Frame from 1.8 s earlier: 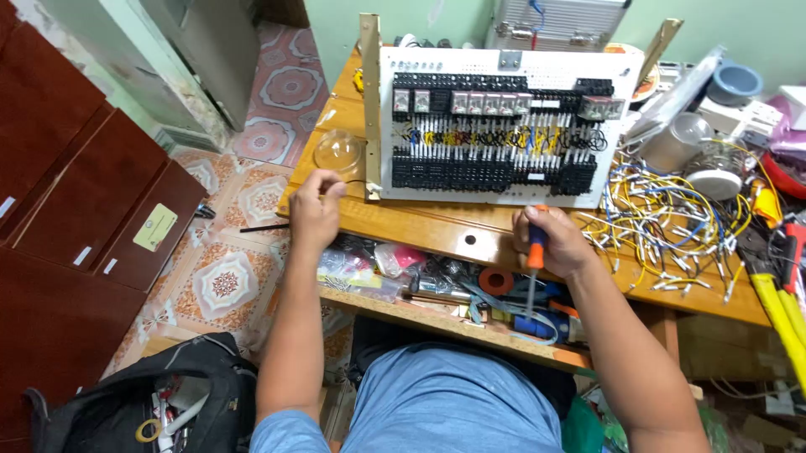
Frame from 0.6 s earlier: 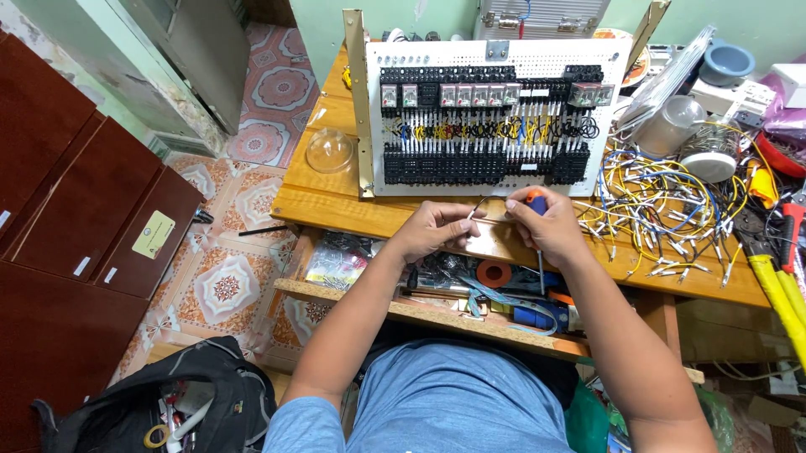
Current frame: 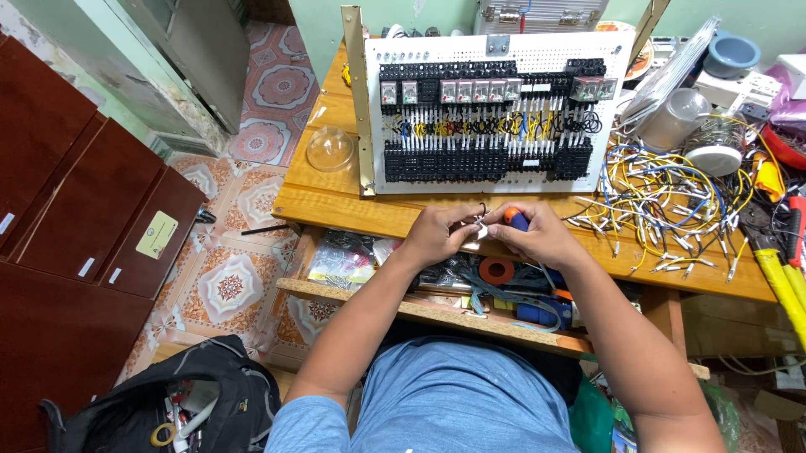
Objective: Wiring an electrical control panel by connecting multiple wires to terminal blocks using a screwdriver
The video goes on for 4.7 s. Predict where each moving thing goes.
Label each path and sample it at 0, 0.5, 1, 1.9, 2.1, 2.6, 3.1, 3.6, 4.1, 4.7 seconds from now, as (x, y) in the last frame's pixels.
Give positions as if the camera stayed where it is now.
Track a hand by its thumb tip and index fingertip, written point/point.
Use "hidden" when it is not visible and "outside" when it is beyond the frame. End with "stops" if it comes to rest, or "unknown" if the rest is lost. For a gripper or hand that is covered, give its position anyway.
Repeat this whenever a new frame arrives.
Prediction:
left hand: (479, 228)/(488, 207) (478, 232)/(488, 219) (477, 224)/(480, 216) (484, 238)/(492, 225) (484, 230)/(485, 238) (480, 232)/(482, 220) (479, 239)/(486, 220) (479, 242)/(488, 222) (484, 239)/(489, 224) (482, 220)/(482, 213)
right hand: (492, 234)/(486, 222) (492, 216)/(495, 210) (492, 235)/(489, 215) (484, 222)/(487, 216) (480, 229)/(481, 221) (485, 223)/(487, 218) (491, 213)/(493, 213) (496, 214)/(501, 214) (494, 218)/(497, 220) (500, 201)/(503, 218)

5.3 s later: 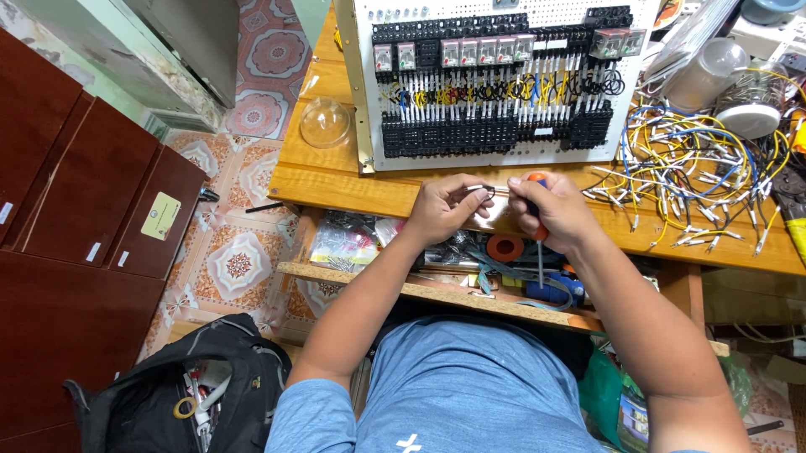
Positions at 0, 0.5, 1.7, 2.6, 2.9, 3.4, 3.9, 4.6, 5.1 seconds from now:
orange and blue screwdriver: (539, 228) (536, 224) (535, 227) (539, 221) (537, 221) (537, 224) (533, 225) (508, 243) (508, 240)
left hand: (484, 194)/(491, 189) (488, 197)/(489, 191) (484, 195)/(482, 184) (486, 195)/(485, 184) (485, 192)/(482, 186) (485, 197)/(485, 190) (487, 190)/(487, 194) (484, 176)/(482, 187) (475, 177)/(472, 185)
right hand: (511, 182)/(515, 194) (497, 192)/(503, 205) (489, 212)/(486, 197) (503, 193)/(502, 181) (499, 192)/(498, 180) (497, 196)/(494, 188) (498, 194)/(496, 181) (479, 197)/(472, 203) (473, 207)/(477, 204)

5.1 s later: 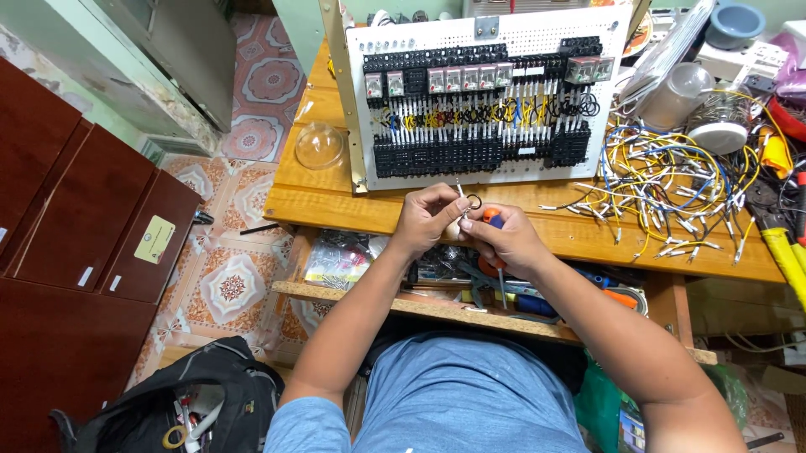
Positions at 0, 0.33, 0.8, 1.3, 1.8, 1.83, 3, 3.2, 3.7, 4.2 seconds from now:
orange and blue screwdriver: (497, 255) (497, 254) (497, 253) (497, 253) (511, 243) (512, 243) (510, 235) stops
short black wire with white ends: (472, 201) (471, 204) (473, 202) (471, 202) (470, 202) (470, 202) (375, 120) (382, 121) stops
left hand: (464, 196)/(462, 202) (464, 199)/(462, 204) (467, 199)/(468, 201) (466, 197)/(467, 196) (467, 199)/(466, 197) (468, 200)/(467, 198) (377, 121)/(374, 120) (383, 121)/(382, 120) stops
right hand: (463, 224)/(467, 221) (461, 226)/(466, 222) (459, 225)/(467, 226) (458, 227)/(466, 226) (478, 209)/(478, 204) (478, 209)/(479, 204) (479, 205)/(477, 202) (479, 205)/(477, 203) (477, 206)/(475, 203) (473, 209)/(472, 204)

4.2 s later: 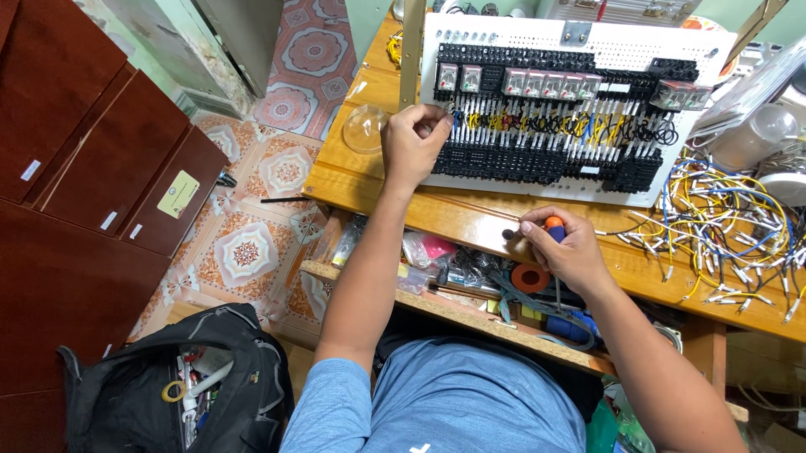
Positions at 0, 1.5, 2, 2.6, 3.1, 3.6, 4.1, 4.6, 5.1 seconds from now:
orange and blue screwdriver: (555, 258) (554, 263) (564, 212) (474, 110) (467, 109) (450, 104) (449, 97) (450, 103) (443, 100)
left hand: (450, 123)/(449, 119) (448, 113)/(444, 112) (448, 111)/(443, 110) (448, 111)/(445, 110) (446, 111)/(444, 110) (443, 124)/(440, 118) (442, 124)/(429, 141) stops
right hand: (524, 227)/(523, 221) (535, 235)/(522, 218) (537, 206)/(545, 178) (473, 121)/(483, 109) (460, 111)/(469, 100) (438, 123)/(433, 115) (441, 101)/(451, 100) (444, 105)/(445, 107) (443, 116)/(426, 93)

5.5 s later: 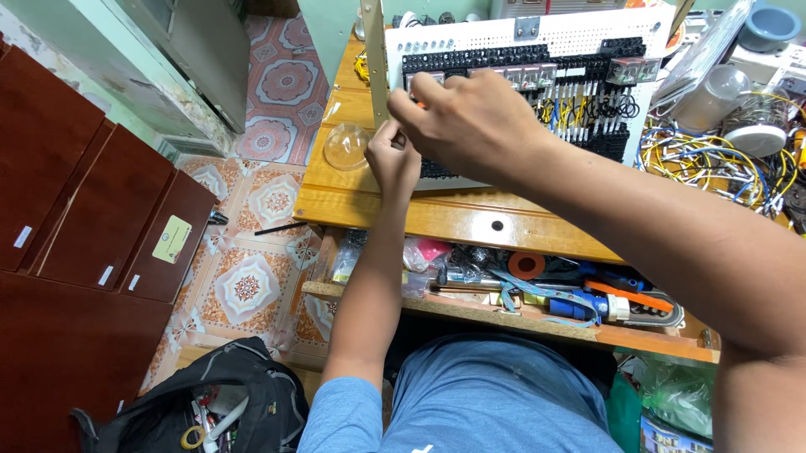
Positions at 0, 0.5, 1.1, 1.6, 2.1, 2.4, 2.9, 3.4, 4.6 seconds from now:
orange and blue screwdriver: (418, 101) (444, 124) (452, 186) (428, 200) (427, 212) (429, 220) (433, 237) stops
left hand: (416, 122)/(409, 145) (421, 132)/(417, 118) (429, 124)/(419, 113) (426, 123)/(415, 115) (427, 134)/(420, 117) stops
right hand: (422, 115)/(415, 108) (432, 124)/(456, 112) (453, 167)/(457, 163) (431, 173)/(418, 154) (432, 186)/(424, 147) (431, 196)/(423, 161) (431, 211)/(421, 182) (431, 212)/(421, 186) (431, 219)/(424, 207)

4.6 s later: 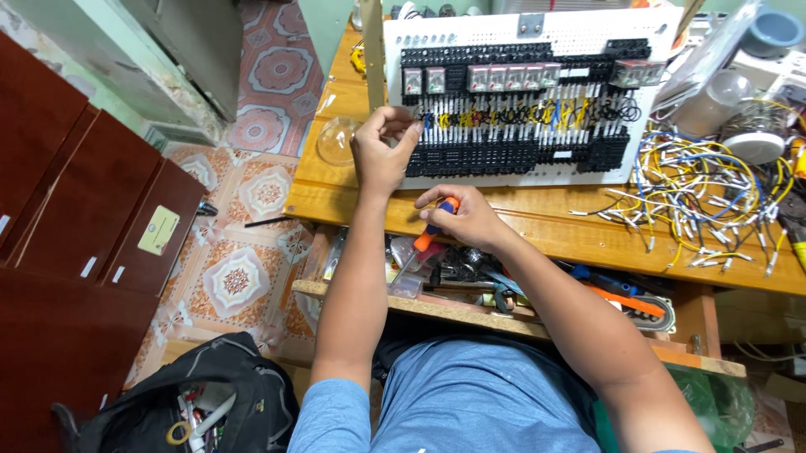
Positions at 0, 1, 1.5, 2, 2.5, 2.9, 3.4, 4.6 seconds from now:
orange and blue screwdriver: (427, 235) (461, 169) (452, 168) (438, 169) (429, 174) (421, 177) (422, 172) (419, 170)
right hand: (424, 217)/(417, 204) (467, 171)/(467, 157) (450, 177)/(456, 165) (435, 181)/(440, 170) (413, 186)/(410, 167) (413, 191)/(396, 165) (416, 184)/(405, 148) (411, 192)/(399, 159)

